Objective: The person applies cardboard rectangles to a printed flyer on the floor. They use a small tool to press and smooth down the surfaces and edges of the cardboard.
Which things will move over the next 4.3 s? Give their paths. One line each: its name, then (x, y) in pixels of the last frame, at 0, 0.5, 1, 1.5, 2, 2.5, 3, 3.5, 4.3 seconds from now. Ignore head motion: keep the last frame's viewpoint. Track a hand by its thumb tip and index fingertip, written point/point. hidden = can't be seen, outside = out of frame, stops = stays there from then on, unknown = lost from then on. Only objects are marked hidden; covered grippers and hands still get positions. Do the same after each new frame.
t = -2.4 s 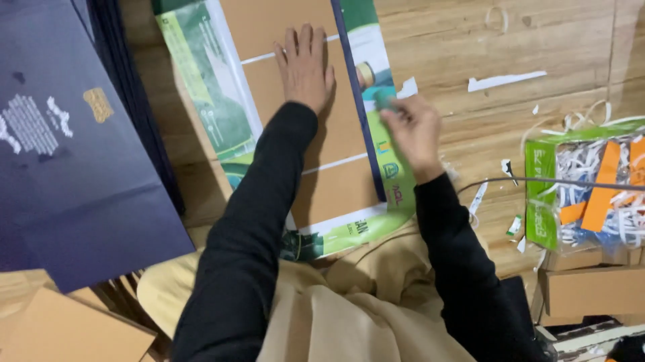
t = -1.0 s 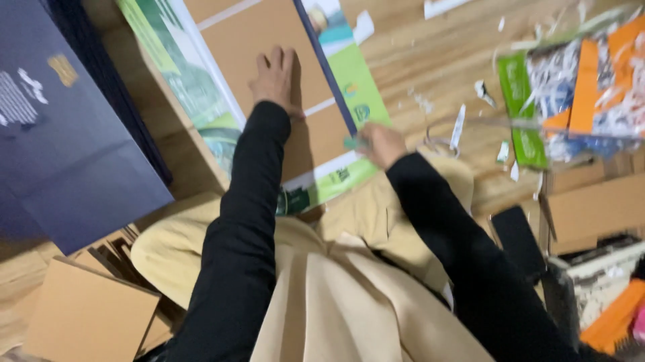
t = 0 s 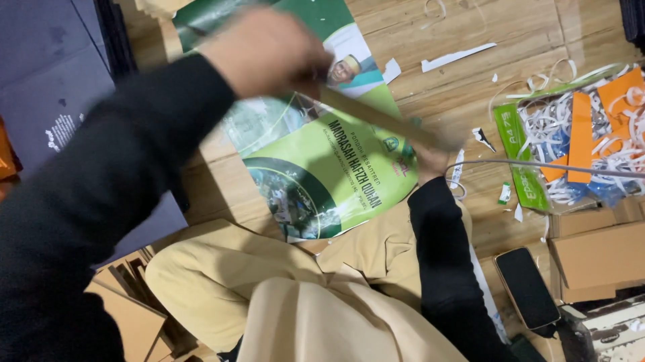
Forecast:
cardboard panel with navy paper edges: (368, 113) (291, 111) (291, 116) (285, 115) (282, 108) (281, 110) (279, 107) (283, 115) (285, 114)
small teal smoothing tool: (385, 144) (401, 123) (398, 120) (360, 148) (343, 131) (344, 129) (340, 148) (316, 44) (281, 24)
left hand: (313, 95)/(314, 74) (255, 97)/(200, 63) (350, 108)/(354, 110) (322, 113)/(332, 109) (315, 133)/(332, 114) (318, 127)/(323, 115) (316, 122)/(325, 103) (300, 93)/(306, 69) (298, 91)/(302, 67)
right hand: (411, 134)/(417, 131) (400, 130)/(406, 122) (397, 126)/(402, 120) (363, 153)/(363, 144) (344, 142)/(347, 130) (347, 142)/(352, 135) (345, 147)/(353, 151) (319, 59)/(326, 56) (277, 20)/(286, 19)

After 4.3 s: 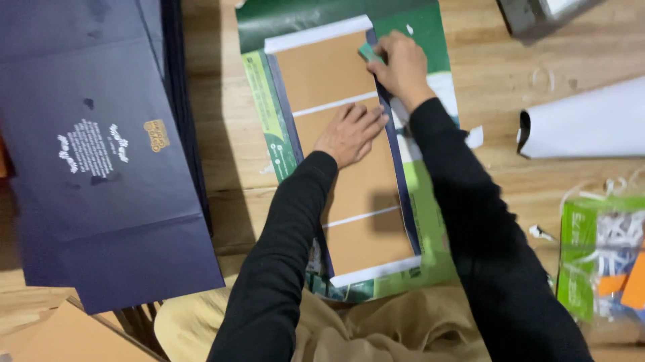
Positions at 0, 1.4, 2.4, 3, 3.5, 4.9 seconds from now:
cardboard panel with navy paper edges: (349, 161) (344, 160) (343, 163) (342, 157) (343, 166) (333, 150)
small teal smoothing tool: (369, 53) (387, 159) (411, 229) (408, 254) (446, 217) (387, 237)
left hand: (369, 139)/(385, 116) (362, 133)/(385, 109) (374, 198)/(398, 169) (367, 190)/(383, 169) (368, 285)/(362, 255) (365, 243)/(361, 237)
right hand: (366, 48)/(377, 50) (390, 167)/(396, 158) (407, 238)/(417, 235) (412, 259)/(417, 253) (429, 231)/(439, 228) (396, 245)/(399, 237)

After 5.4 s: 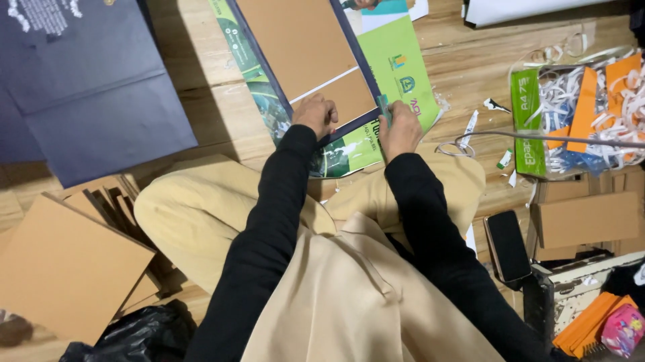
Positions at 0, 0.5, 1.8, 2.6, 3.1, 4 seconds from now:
cardboard panel with navy paper edges: (297, 35) (301, 43) (308, 7) (302, 93) (285, 96) (291, 90)
small teal smoothing tool: (384, 107) (337, 144) (379, 108) (414, 85) (414, 79) (395, 67)
left hand: (335, 131)/(334, 122) (333, 126)/(335, 114) (281, 60)/(270, 49) (256, 56)/(254, 46) (376, 72)/(395, 60) (382, 86)/(389, 61)
right hand: (380, 123)/(387, 114) (322, 159)/(321, 153) (380, 123)/(390, 108) (390, 95)/(411, 86) (404, 77)/(405, 70) (394, 74)/(397, 65)

